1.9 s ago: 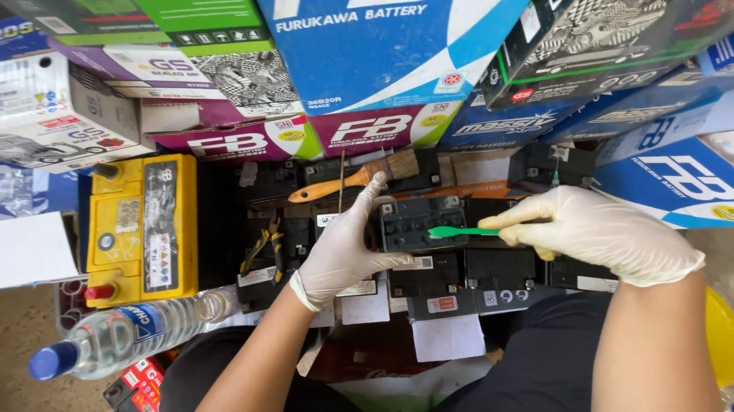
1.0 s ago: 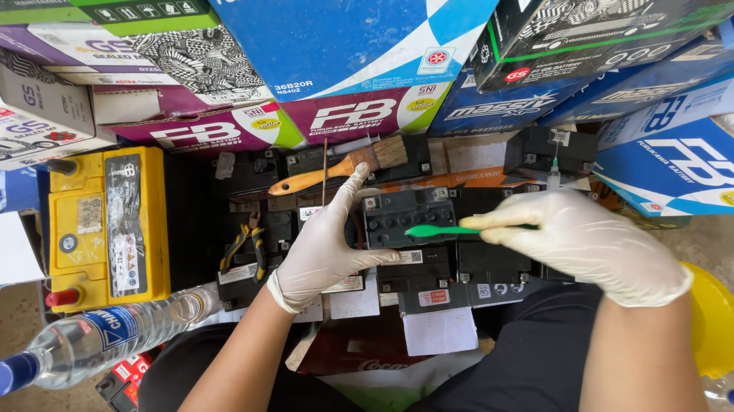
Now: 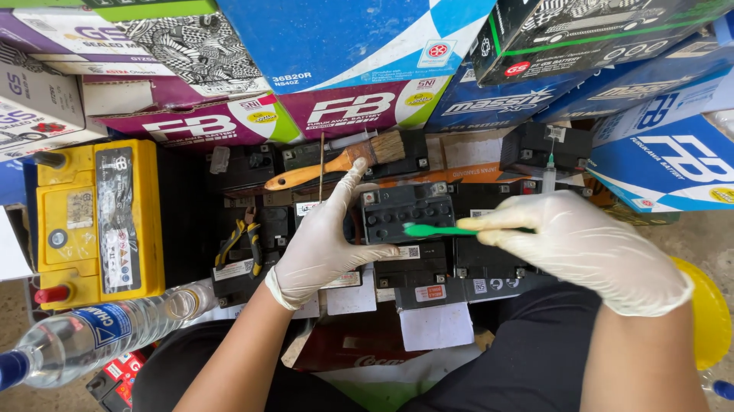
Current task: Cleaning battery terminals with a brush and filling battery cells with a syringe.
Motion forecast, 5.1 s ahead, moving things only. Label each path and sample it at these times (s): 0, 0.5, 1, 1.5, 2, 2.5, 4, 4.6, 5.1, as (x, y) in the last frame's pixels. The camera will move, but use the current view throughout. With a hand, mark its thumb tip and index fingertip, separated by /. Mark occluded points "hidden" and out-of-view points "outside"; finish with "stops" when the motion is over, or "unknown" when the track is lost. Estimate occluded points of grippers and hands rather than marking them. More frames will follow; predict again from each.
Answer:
green toothbrush: (464, 231) (472, 232) (472, 211) (463, 212) (459, 240) (454, 242) (453, 244) (456, 240) (465, 235)
right hand: (483, 238)/(459, 225) (492, 240)/(468, 225) (486, 225)/(469, 200) (486, 224)/(465, 202) (491, 256)/(463, 236) (494, 263)/(458, 238) (479, 271)/(454, 237) (488, 264)/(458, 235) (497, 260)/(469, 234)

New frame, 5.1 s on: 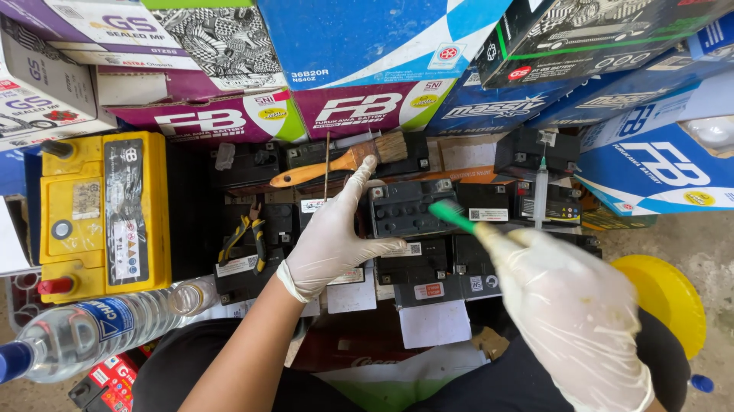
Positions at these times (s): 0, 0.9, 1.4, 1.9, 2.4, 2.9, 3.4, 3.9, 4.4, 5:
green toothbrush: (476, 230) (493, 237) (492, 229) (486, 233) (437, 240) (436, 243) (453, 240) (452, 241) (441, 240) (433, 238)
right hand: (506, 253)/(479, 230) (520, 255)/(497, 230) (511, 241)/(491, 218) (498, 243)/(477, 223) (452, 251)/(429, 230) (454, 255)/(429, 233) (471, 253)/(448, 232) (468, 253)/(447, 234) (453, 254)/(432, 230) (448, 247)/(426, 228)

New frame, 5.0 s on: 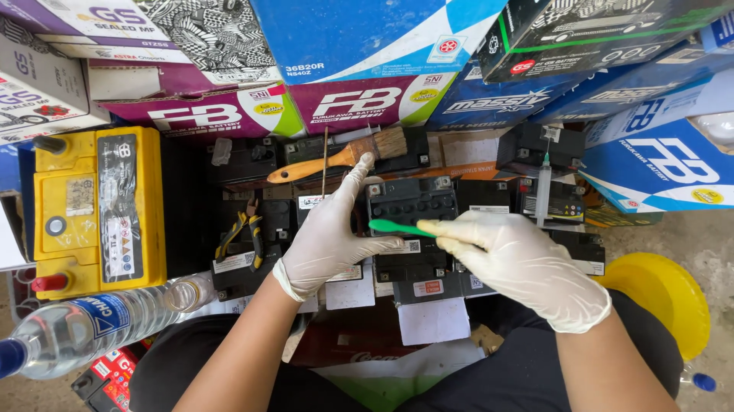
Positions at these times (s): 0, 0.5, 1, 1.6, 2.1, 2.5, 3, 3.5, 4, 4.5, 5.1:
green toothbrush: (428, 233) (432, 226) (435, 215) (412, 212) (412, 208) (413, 210) (486, 202) (473, 207) (449, 209) (454, 207) (469, 207)
right hand: (443, 243)/(421, 223) (454, 239)/(427, 217) (454, 228)/(431, 206) (431, 223)/(407, 203) (432, 219)/(408, 196) (431, 226)/(408, 201) (508, 216)/(490, 191) (492, 218)/(470, 198) (466, 216)/(443, 203) (474, 218)/(452, 195) (491, 219)/(469, 196)

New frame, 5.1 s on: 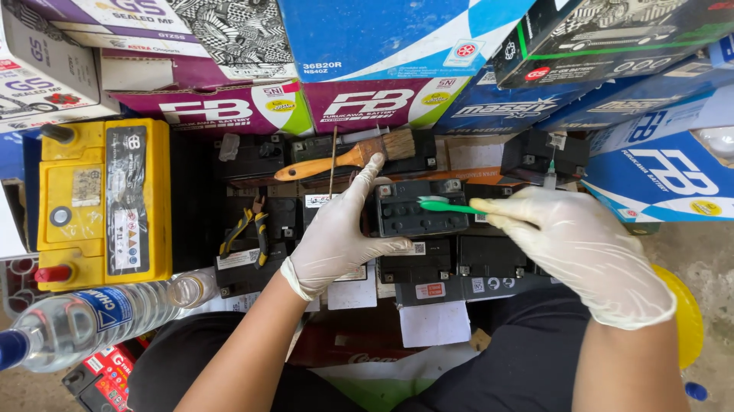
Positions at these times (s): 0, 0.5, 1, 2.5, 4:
green toothbrush: (477, 211) (462, 211) (497, 212) (503, 213) (508, 224)
right hand: (498, 223)/(477, 200) (482, 223)/(466, 202) (520, 228)/(499, 202) (525, 230)/(507, 204) (531, 235)/(511, 216)

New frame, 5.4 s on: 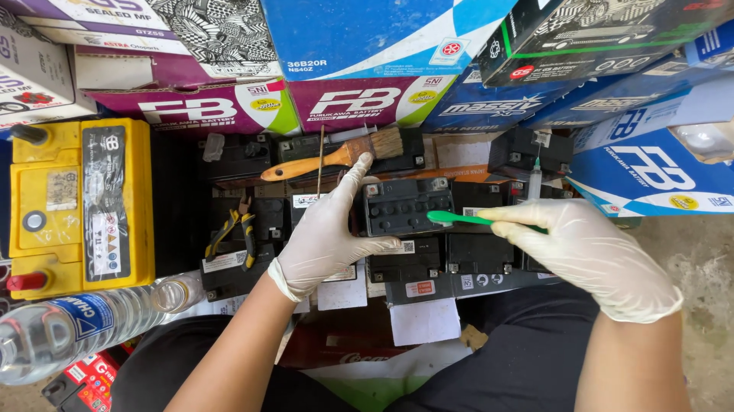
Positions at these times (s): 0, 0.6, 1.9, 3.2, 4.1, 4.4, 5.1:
green toothbrush: (486, 222) (493, 219) (491, 220) (498, 186) (471, 235) stops
clear syringe with green needle hub: (534, 187) (534, 187) (534, 187) (534, 187) (534, 187) (534, 187) outside
left hand: (400, 248)/(367, 154) (398, 246)/(366, 153) (401, 247)/(369, 154) (394, 244)/(360, 153) (391, 231)/(363, 153) (379, 237)/(355, 165) (696, 402)/(719, 376)
right hand: (501, 229)/(479, 214) (512, 230)/(492, 211) (502, 229)/(491, 223) (494, 194)/(510, 145) (464, 216)/(486, 185) (535, 199)/(558, 175) (731, 306)/(715, 277)

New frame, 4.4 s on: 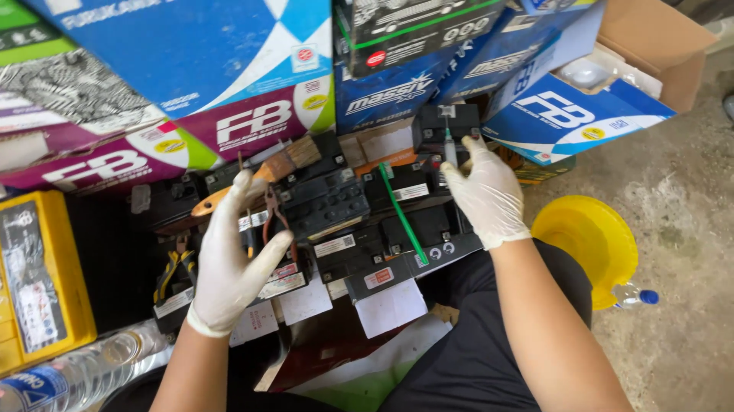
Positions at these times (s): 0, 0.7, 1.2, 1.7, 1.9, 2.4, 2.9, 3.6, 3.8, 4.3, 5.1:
clear syringe with green needle hub: (451, 157) (621, 200) (632, 265) (602, 254) (594, 253) (582, 255) (565, 255) (572, 256) (574, 255) (585, 251) (579, 253)
left hand: (288, 237)/(245, 178) (597, 308)/(608, 278) (601, 277)/(587, 268) (605, 259)/(565, 266) (595, 260)/(558, 262) (571, 259)/(552, 261) (564, 260)/(548, 264) (585, 258)/(563, 262) (597, 257)/(568, 262) (590, 257)/(569, 259) (590, 256)/(562, 262)
right hand: (444, 167)/(462, 141) (624, 215)/(607, 194) (609, 277)/(629, 251) (577, 273)/(593, 246) (570, 268)/(579, 247) (560, 270)/(564, 259) (544, 274)/(553, 270) (545, 271)/(553, 260) (548, 272)/(555, 257) (559, 263)/(562, 245) (556, 260)/(555, 244)

